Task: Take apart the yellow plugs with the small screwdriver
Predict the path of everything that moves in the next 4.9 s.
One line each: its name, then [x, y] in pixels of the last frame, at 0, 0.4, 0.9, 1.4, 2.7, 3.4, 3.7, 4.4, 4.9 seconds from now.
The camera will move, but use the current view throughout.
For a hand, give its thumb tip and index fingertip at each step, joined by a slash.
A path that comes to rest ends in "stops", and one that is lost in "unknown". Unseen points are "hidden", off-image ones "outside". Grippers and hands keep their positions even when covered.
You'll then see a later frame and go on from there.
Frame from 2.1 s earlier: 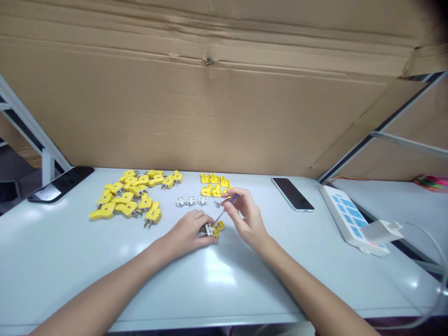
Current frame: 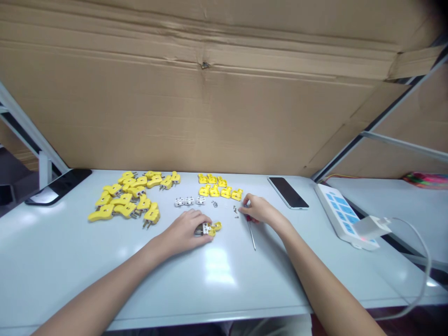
small screwdriver with blue and red handle: [251, 225] [247, 216] stops
left hand: [211, 237]/[212, 227] [211, 237]/[211, 222] [211, 237]/[212, 225] [211, 237]/[212, 223] [209, 213]/[206, 215] [210, 214]/[206, 215] [208, 209]/[204, 210] stops
right hand: [241, 210]/[242, 207] [225, 209]/[224, 211] [214, 222]/[213, 226] [217, 215]/[214, 219] [214, 206]/[211, 210] [212, 210]/[209, 214] [220, 203]/[216, 204] [207, 213]/[202, 214] [207, 215]/[202, 216]

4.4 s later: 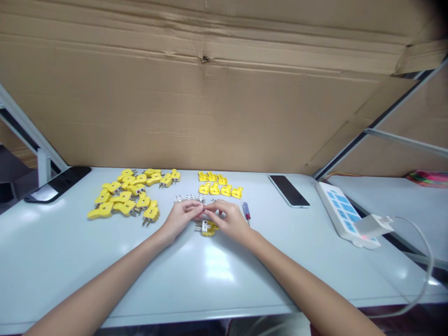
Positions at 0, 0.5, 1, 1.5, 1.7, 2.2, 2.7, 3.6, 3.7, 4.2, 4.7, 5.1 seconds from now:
right hand: [207, 211]/[202, 212] [206, 213]/[202, 214] [206, 213]/[201, 216] [207, 215]/[203, 218] [207, 215]/[204, 218] [208, 215]/[204, 217] [207, 215]/[204, 215] [207, 213]/[205, 216] [207, 214]/[205, 215] [213, 206]/[209, 208] [214, 204]/[210, 204] [207, 211]/[206, 213]

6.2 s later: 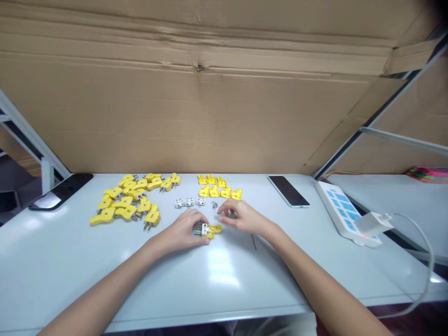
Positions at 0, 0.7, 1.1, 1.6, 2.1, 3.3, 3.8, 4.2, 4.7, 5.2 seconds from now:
yellow plug shell half: [213, 231] [208, 217] [208, 217] [208, 216] [205, 217] [208, 214] [205, 216] [205, 220] stops
white plug insert with metal prongs: [204, 229] [201, 220] [201, 219] [200, 219] [198, 219] [203, 211] [205, 208] [207, 210] [210, 214] [210, 209]
left hand: [208, 239]/[209, 227] [203, 221]/[204, 215] [203, 222]/[206, 216] [203, 220]/[206, 212] [201, 221]/[207, 213] [209, 225]/[206, 205] [207, 219]/[204, 207] [208, 217]/[210, 213] stops
right hand: [220, 218]/[218, 217] [207, 219]/[209, 223] [207, 220]/[207, 227] [208, 218]/[204, 223] [206, 220]/[200, 224] [212, 208]/[210, 220] [207, 212]/[209, 226] [209, 219]/[207, 210] [207, 223]/[207, 215] [210, 216]/[213, 211]

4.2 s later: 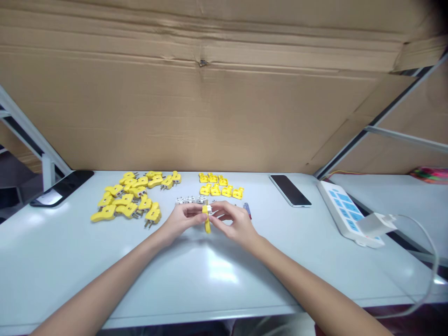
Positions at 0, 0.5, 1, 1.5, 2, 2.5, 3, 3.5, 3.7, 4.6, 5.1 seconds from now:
yellow plug shell half: [206, 218] [206, 221] [205, 220] [201, 227] [202, 232] stops
white plug insert with metal prongs: [209, 209] [211, 212] [211, 208] [213, 210] [213, 214] [213, 219] [210, 218] [207, 214] [207, 213] [191, 198] [171, 201]
left hand: [209, 216]/[211, 212] [211, 219]/[211, 216] [209, 218]/[212, 213] [206, 223]/[211, 222] [205, 225]/[212, 225] [203, 218]/[205, 221] [202, 217]/[205, 218] [206, 218]/[209, 212] [202, 215]/[207, 211] [189, 194]/[189, 202] [170, 196]/[169, 201]
right hand: [211, 218]/[208, 209] [209, 221]/[208, 214] [211, 215]/[214, 209] [214, 214]/[215, 209] [217, 217]/[212, 213] [220, 214]/[208, 214] [213, 220]/[213, 219] [212, 217]/[210, 216] [212, 217]/[209, 211] [207, 226]/[205, 225] [205, 246]/[201, 224]

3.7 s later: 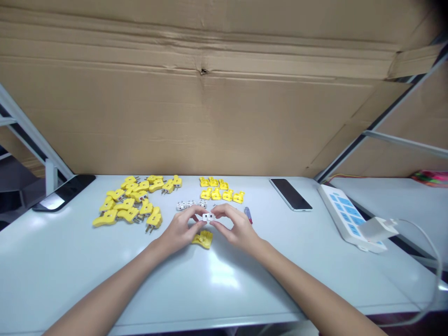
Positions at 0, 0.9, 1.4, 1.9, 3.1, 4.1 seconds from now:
yellow plug shell half: [203, 239] [203, 239] [202, 238] [202, 238] [203, 236] [234, 184]
white plug insert with metal prongs: [208, 217] [191, 203] [172, 205] [170, 209] stops
whole yellow plug: [154, 217] [154, 217] [154, 217] hidden hidden [153, 228]
left hand: [204, 219]/[209, 215] [190, 198]/[190, 206] [171, 200]/[170, 205] [171, 203]/[174, 199] [175, 202]/[165, 207] [172, 197]/[169, 198]
right hand: [213, 221]/[210, 216] [208, 231]/[206, 230] [206, 251]/[203, 229] [206, 248]/[203, 233] [207, 248]/[200, 230] [230, 186]/[236, 183]

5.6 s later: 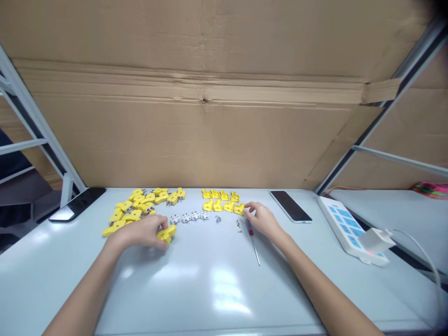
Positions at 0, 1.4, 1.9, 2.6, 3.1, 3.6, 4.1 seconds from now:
small screwdriver with blue and red handle: [251, 233] [232, 222] [229, 226] [220, 229] [221, 224] [221, 219] [222, 220]
whole yellow plug: [167, 234] [209, 242] [209, 242] [217, 246] [218, 246] [218, 247] [211, 244]
left hand: [165, 243]/[164, 235] [212, 253]/[210, 242] [214, 254]/[209, 244] [221, 258]/[217, 245] [220, 257]/[216, 246] [220, 258]/[216, 247] [213, 253]/[210, 245]
right hand: [246, 210]/[244, 209] [235, 208]/[239, 215] [234, 218]/[233, 212] [223, 225]/[221, 216] [217, 223]/[218, 210] [217, 216]/[218, 205] [229, 213]/[223, 199]

